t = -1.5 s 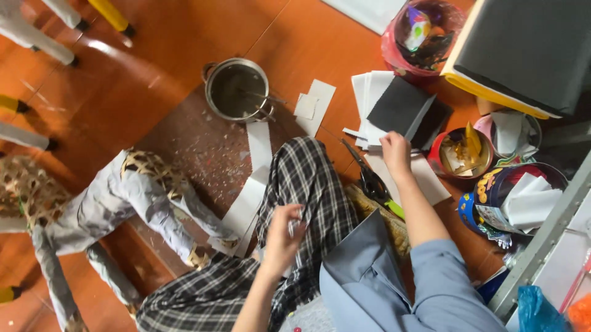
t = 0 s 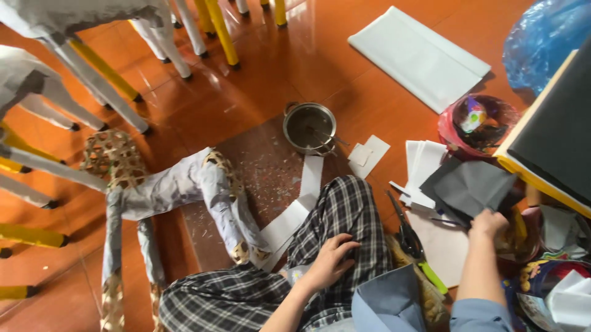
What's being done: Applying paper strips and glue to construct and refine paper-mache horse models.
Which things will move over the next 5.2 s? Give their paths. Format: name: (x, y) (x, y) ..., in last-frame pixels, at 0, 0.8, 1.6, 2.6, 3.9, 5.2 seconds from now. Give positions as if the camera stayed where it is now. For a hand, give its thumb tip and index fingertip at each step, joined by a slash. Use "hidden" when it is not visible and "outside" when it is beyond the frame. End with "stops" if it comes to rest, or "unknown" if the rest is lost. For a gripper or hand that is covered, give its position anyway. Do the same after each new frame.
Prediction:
black paper sheet: (473, 187) (297, 225) (253, 289) (223, 270) (235, 260) (256, 256)
left hand: (351, 265)/(357, 247) (303, 256)/(312, 253) (233, 285)/(248, 281) (248, 269)/(239, 266) (246, 259)/(247, 256) (240, 240)/(236, 228)
right hand: (488, 213)/(483, 212) (323, 256)/(322, 249) (284, 255)/(284, 247) (235, 252)/(242, 254) (238, 242)/(240, 231) (235, 239)/(237, 220)

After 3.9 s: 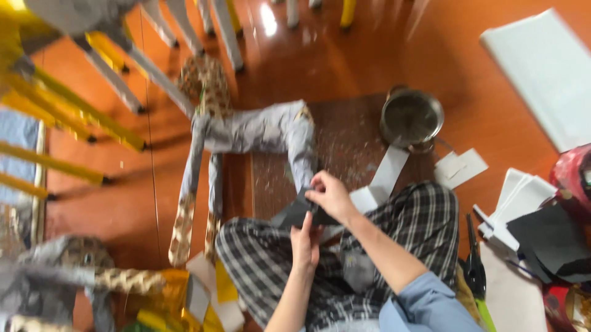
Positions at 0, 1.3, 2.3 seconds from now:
black paper sheet: (303, 212) (321, 215) (317, 219)
left hand: (308, 215)/(308, 213) (312, 196)/(306, 184) (316, 198)/(307, 191)
right hand: (307, 197)/(312, 187) (305, 193)/(307, 177) (316, 214)/(323, 217)

